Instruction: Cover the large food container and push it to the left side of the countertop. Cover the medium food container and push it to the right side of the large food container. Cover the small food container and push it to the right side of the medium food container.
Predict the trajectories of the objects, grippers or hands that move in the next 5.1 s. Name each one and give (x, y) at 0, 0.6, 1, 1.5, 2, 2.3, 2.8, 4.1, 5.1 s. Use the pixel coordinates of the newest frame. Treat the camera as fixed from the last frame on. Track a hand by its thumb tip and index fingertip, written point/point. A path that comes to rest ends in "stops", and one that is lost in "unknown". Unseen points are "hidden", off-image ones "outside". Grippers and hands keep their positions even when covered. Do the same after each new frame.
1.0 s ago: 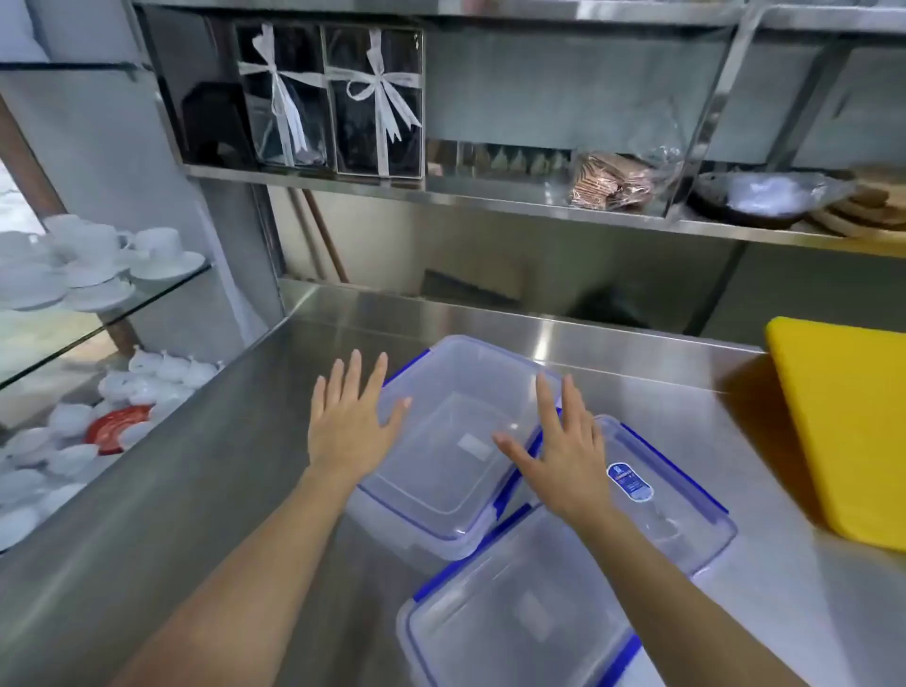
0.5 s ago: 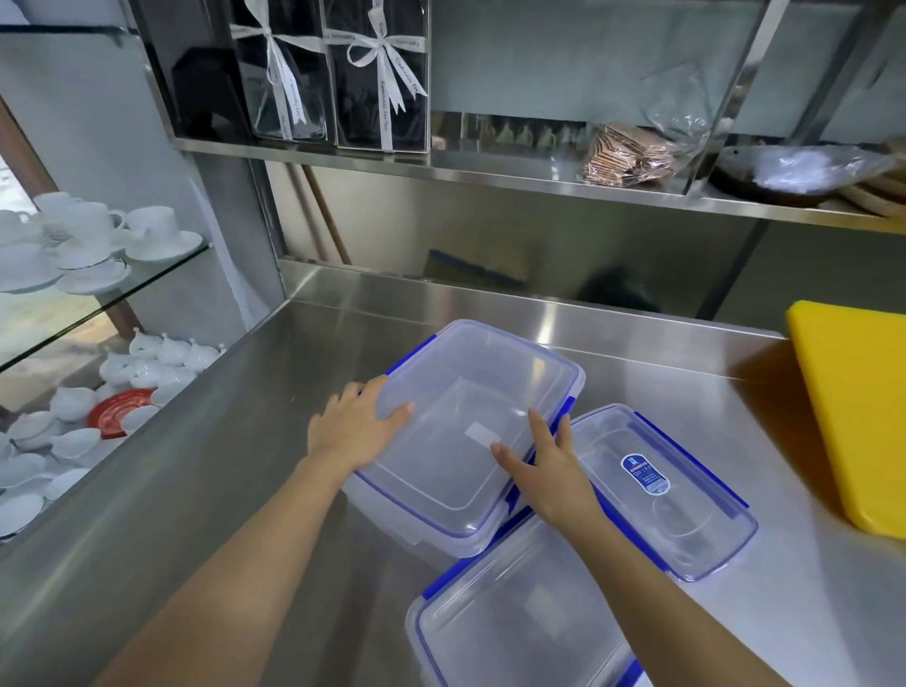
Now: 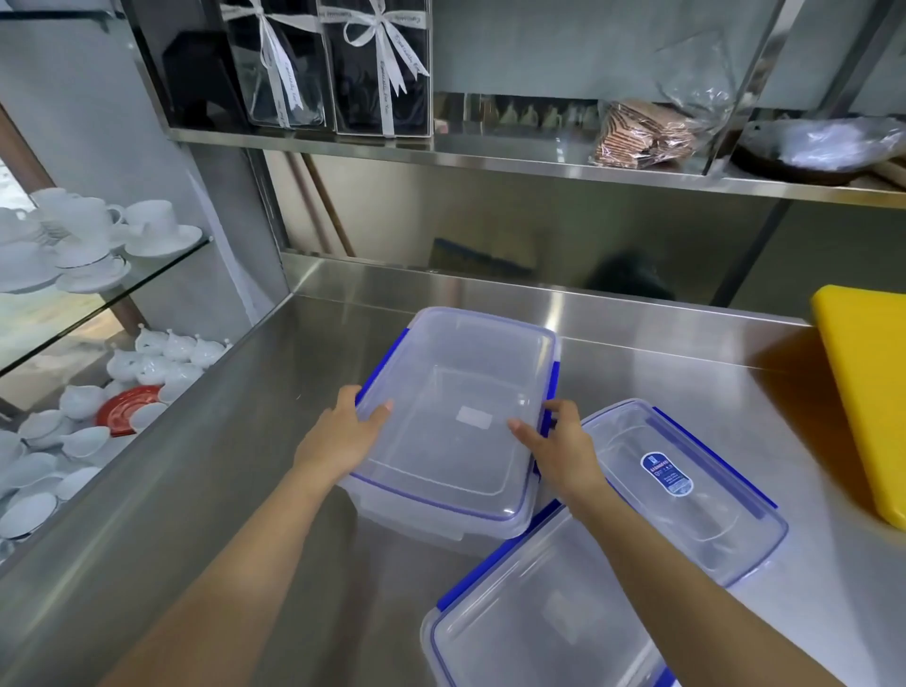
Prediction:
large clear container with blue clips: (453, 422) (453, 410) (453, 361) (454, 358) (441, 356) stops
clear container with blue label on lid: (682, 489) (682, 489) (682, 489) (682, 489) (667, 491) (654, 488) (609, 428) (615, 354) (614, 366)
left hand: (387, 399)/(361, 392) (387, 519)/(394, 395) (406, 435)/(406, 352) (407, 424)/(400, 348) (589, 439)/(567, 449) (620, 475)/(601, 463) (616, 462)/(571, 396) (626, 438)/(602, 378) (574, 535)/(557, 533)
right hand: (512, 414)/(537, 403) (497, 529)/(510, 396) (496, 440)/(509, 347) (498, 432)/(512, 351) (654, 452)/(659, 422) (654, 478)/(689, 435) (615, 455)/(642, 404) (622, 398)/(648, 364) (644, 547)/(656, 536)

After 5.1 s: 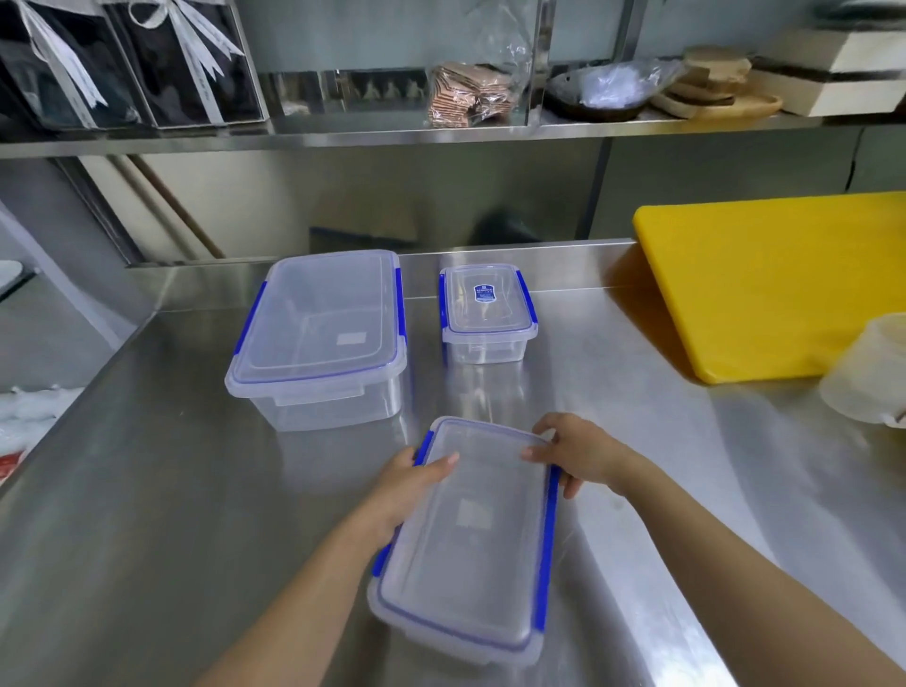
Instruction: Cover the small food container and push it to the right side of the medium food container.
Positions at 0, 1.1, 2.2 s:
smaller unlabeled clear container with blue clips: (471, 535) (574, 424) (588, 315)
left hand: (460, 456)/(451, 462) (573, 494)/(543, 404) (587, 335)/(576, 306)
right hand: (519, 448)/(531, 439) (608, 483)/(600, 402) (616, 334)/(618, 301)

